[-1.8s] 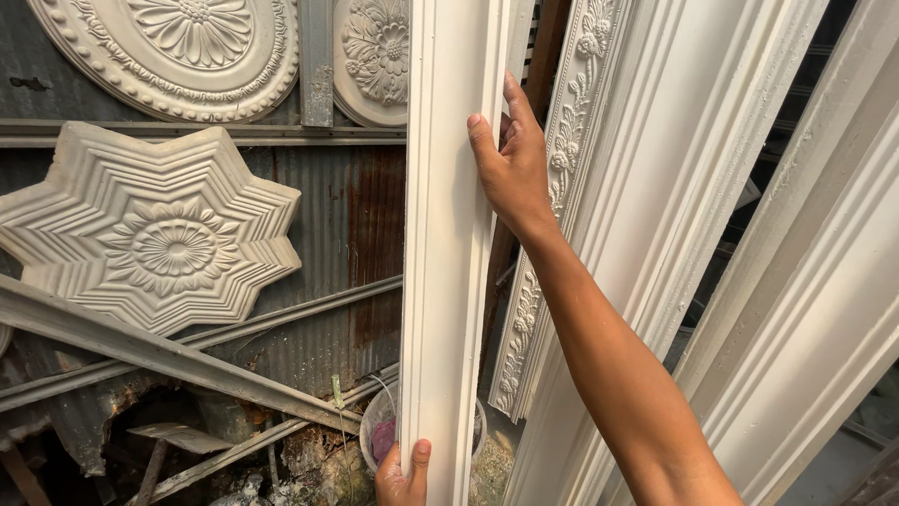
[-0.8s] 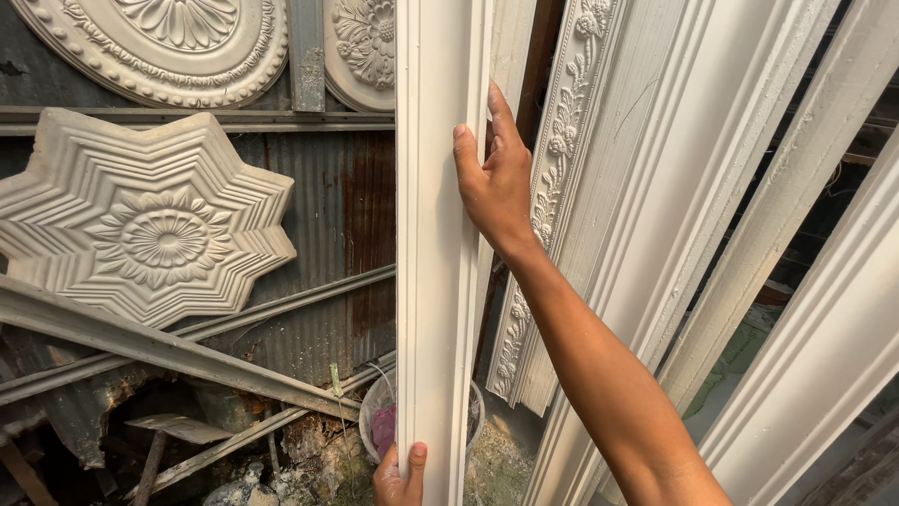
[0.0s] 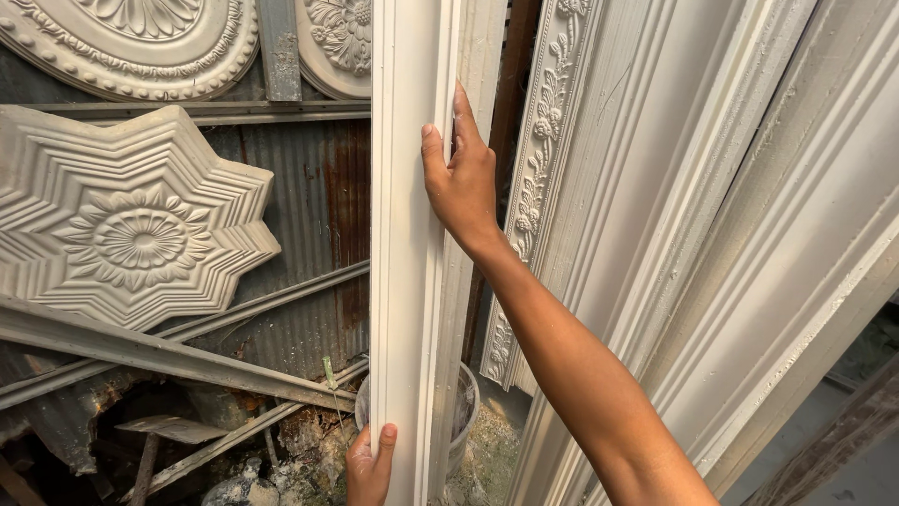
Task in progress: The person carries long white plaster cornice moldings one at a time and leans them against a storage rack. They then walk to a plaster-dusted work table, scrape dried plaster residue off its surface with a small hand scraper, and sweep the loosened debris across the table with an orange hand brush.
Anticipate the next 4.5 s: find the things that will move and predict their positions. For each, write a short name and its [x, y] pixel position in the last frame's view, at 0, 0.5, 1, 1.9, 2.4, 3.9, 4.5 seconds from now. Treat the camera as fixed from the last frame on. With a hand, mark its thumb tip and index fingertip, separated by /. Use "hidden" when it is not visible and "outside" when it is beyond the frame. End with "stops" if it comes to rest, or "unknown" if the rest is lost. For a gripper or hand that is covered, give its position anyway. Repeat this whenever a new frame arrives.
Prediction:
white plaster cornice molding: [409, 239] [394, 291] [400, 315] [400, 315] [400, 315] hidden hidden
white plaster cornice molding: [646, 225] [646, 225] [646, 225] [662, 338] [625, 362] hidden hidden
left hand: [393, 415]/[398, 414] [398, 336]/[386, 348] [503, 431]/[503, 397] [555, 456]/[549, 440] [519, 437]/[502, 430] outside outside
right hand: [424, 120]/[458, 65] [471, 417]/[466, 390] outside [575, 456]/[573, 437] outside outside outside

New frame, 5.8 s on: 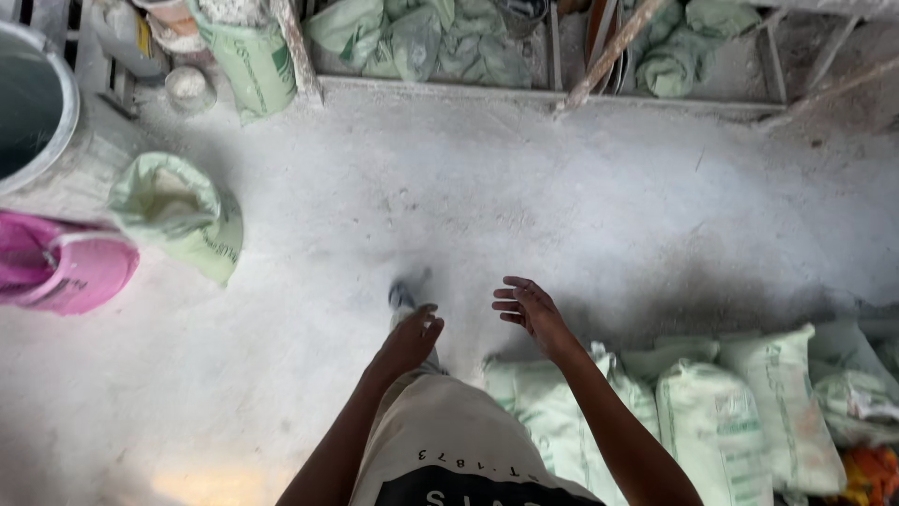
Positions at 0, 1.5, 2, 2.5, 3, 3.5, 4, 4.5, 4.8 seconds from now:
left hand: [441, 320]/[436, 313] outside outside outside outside outside outside outside outside
right hand: [519, 289]/[504, 281] outside outside outside outside outside outside outside outside

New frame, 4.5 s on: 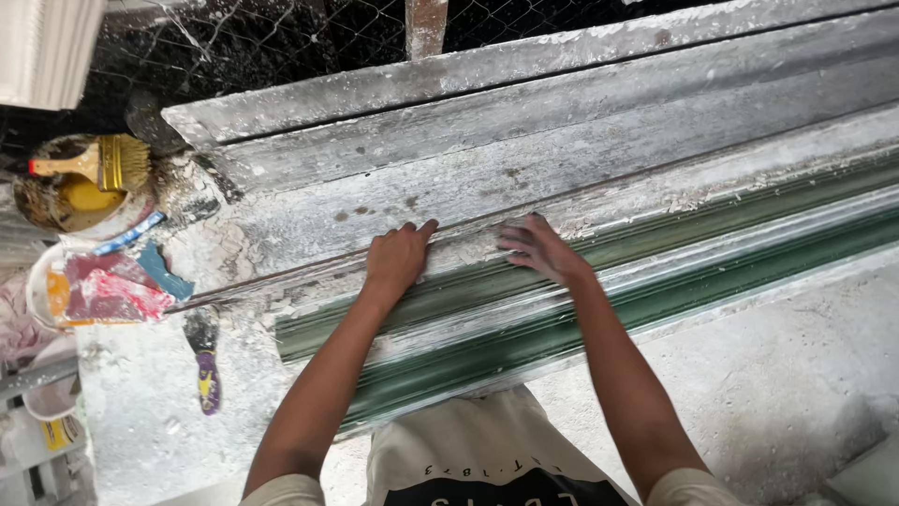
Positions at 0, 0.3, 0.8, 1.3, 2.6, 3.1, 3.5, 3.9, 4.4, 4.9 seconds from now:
long brown cornice mold: [541, 218] [556, 214] [552, 196] [534, 138] [513, 119] stops
long olive-green cornice mold: [604, 250] [604, 250] [604, 250] [604, 250] [604, 250] [555, 274] [576, 266] [589, 279] [596, 261] [589, 267]
left hand: [425, 246]/[433, 226] [412, 268]/[420, 243] [393, 256]/[408, 230] [399, 167]/[397, 157] [364, 304]/[334, 291] [303, 334]/[272, 327] [284, 328]/[257, 325] [283, 314]/[275, 341] [518, 437]/[538, 438] [484, 301]/[491, 278]
right hand: [531, 219]/[521, 216] [733, 184]/[709, 185] [749, 135]/[758, 142] [726, 76]/[730, 79] [580, 272]/[578, 276] [544, 289]/[546, 279] [567, 282]/[567, 287] [573, 253]/[577, 263] [553, 229]/[543, 251] [552, 233]/[546, 256]

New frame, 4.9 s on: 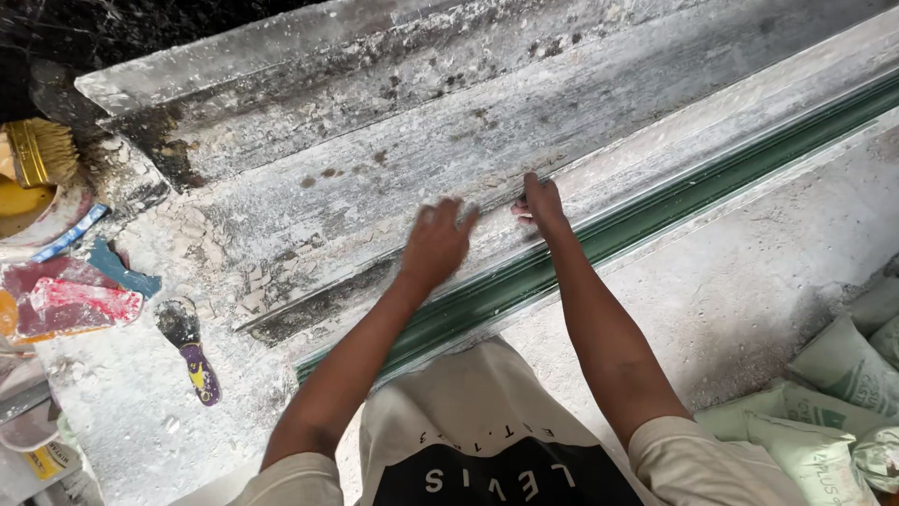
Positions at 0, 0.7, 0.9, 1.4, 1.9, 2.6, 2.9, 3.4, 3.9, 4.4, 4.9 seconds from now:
long olive-green cornice mold: [562, 197] [538, 209] [548, 225] [524, 183] [484, 102] [493, 68] stops
long dark green cornice mold: [597, 239] [597, 239] [597, 239] [597, 239] [597, 239] [597, 239] [597, 239] [597, 239] [578, 254] [597, 234] [585, 220]
left hand: [466, 240]/[470, 215] [442, 245]/[432, 227] [434, 281]/[438, 250] [389, 235]/[398, 221] [374, 116]/[372, 108] [368, 102]/[347, 75] [390, 145]/[369, 112] [339, 324]/[314, 313] [295, 365]/[273, 372] [285, 343]/[275, 362] [492, 268]/[504, 232]
right hand: [524, 162]/[520, 187] [570, 179]/[546, 194] [735, 128]/[705, 137] [746, 62]/[758, 67] outside [603, 115]/[605, 103] [575, 201]/[569, 186] [571, 247]/[569, 228] [584, 270]/[601, 258] [593, 227]/[598, 229] [564, 193]/[555, 209]

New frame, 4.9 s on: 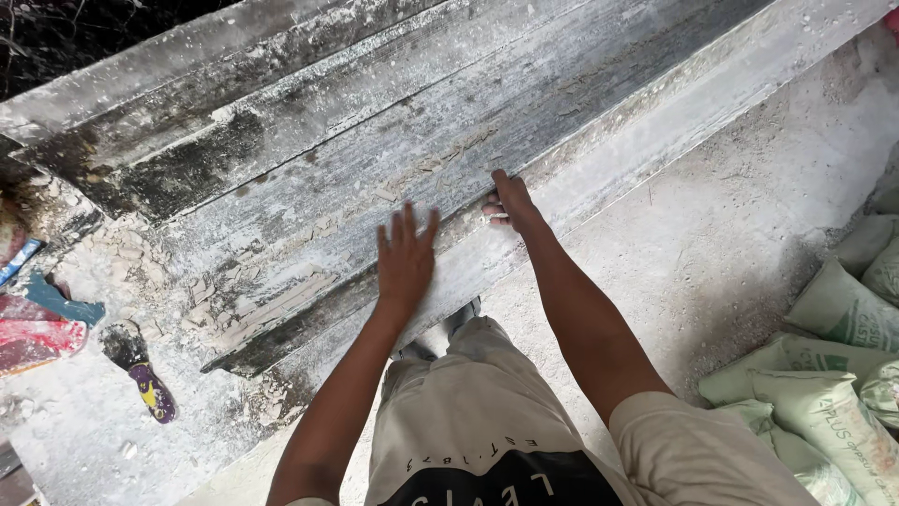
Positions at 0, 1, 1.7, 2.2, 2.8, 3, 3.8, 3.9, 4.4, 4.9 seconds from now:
long olive-green cornice mold: [407, 67] [407, 67] [407, 67] [428, 60] [462, 109] [470, 123] [440, 46] [431, 47] [233, 67] [233, 67]
long dark green cornice mold: [534, 197] [525, 196] [450, 81] [449, 74] [472, 118] [483, 156] [449, 70] [439, 69] [267, 99] [267, 99]
left hand: [429, 246]/[433, 209] [394, 271]/[404, 249] [352, 120]/[323, 76] [358, 121]/[312, 77] [358, 173]/[348, 154] [376, 179]/[373, 174] [348, 102]/[335, 78] [349, 97]/[331, 73] [329, 96]/[312, 50] [382, 302]/[347, 314]
right hand: [486, 164]/[485, 183] [664, 78]/[669, 85] outside outside [628, 4]/[619, 18] [628, 12]/[627, 30] outside outside [513, 11]/outside [411, 181]/[396, 173]

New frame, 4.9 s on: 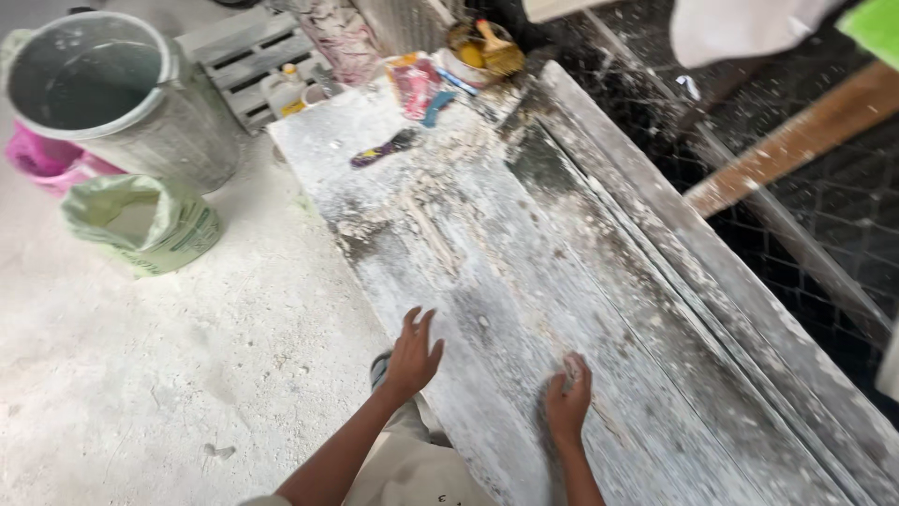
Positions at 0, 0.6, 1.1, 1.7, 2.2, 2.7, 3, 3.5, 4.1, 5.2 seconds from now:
purple and yellow hand scraper: [384, 149] [384, 149] [384, 149] [384, 149] [408, 171] [350, 130] [313, 130] hidden hidden [334, 178]
left hand: [441, 343]/[430, 311] [346, 284]/[346, 268] [310, 248]/[316, 221] [328, 226]/[324, 212] [308, 169]/[310, 155] [312, 149]/[321, 153] [345, 162]/[354, 177] [334, 158]/[333, 157] [331, 176]/[334, 172] [338, 211]/[342, 199]
right hand: [563, 373]/[568, 358] [392, 296]/[387, 288] [328, 237]/[308, 247] [406, 214]/[405, 214] [395, 197]/[411, 191] [358, 173]/[368, 174] [322, 178]/[337, 158] [345, 195]/[353, 209] [360, 186]/[365, 189] [382, 223]/[396, 241]

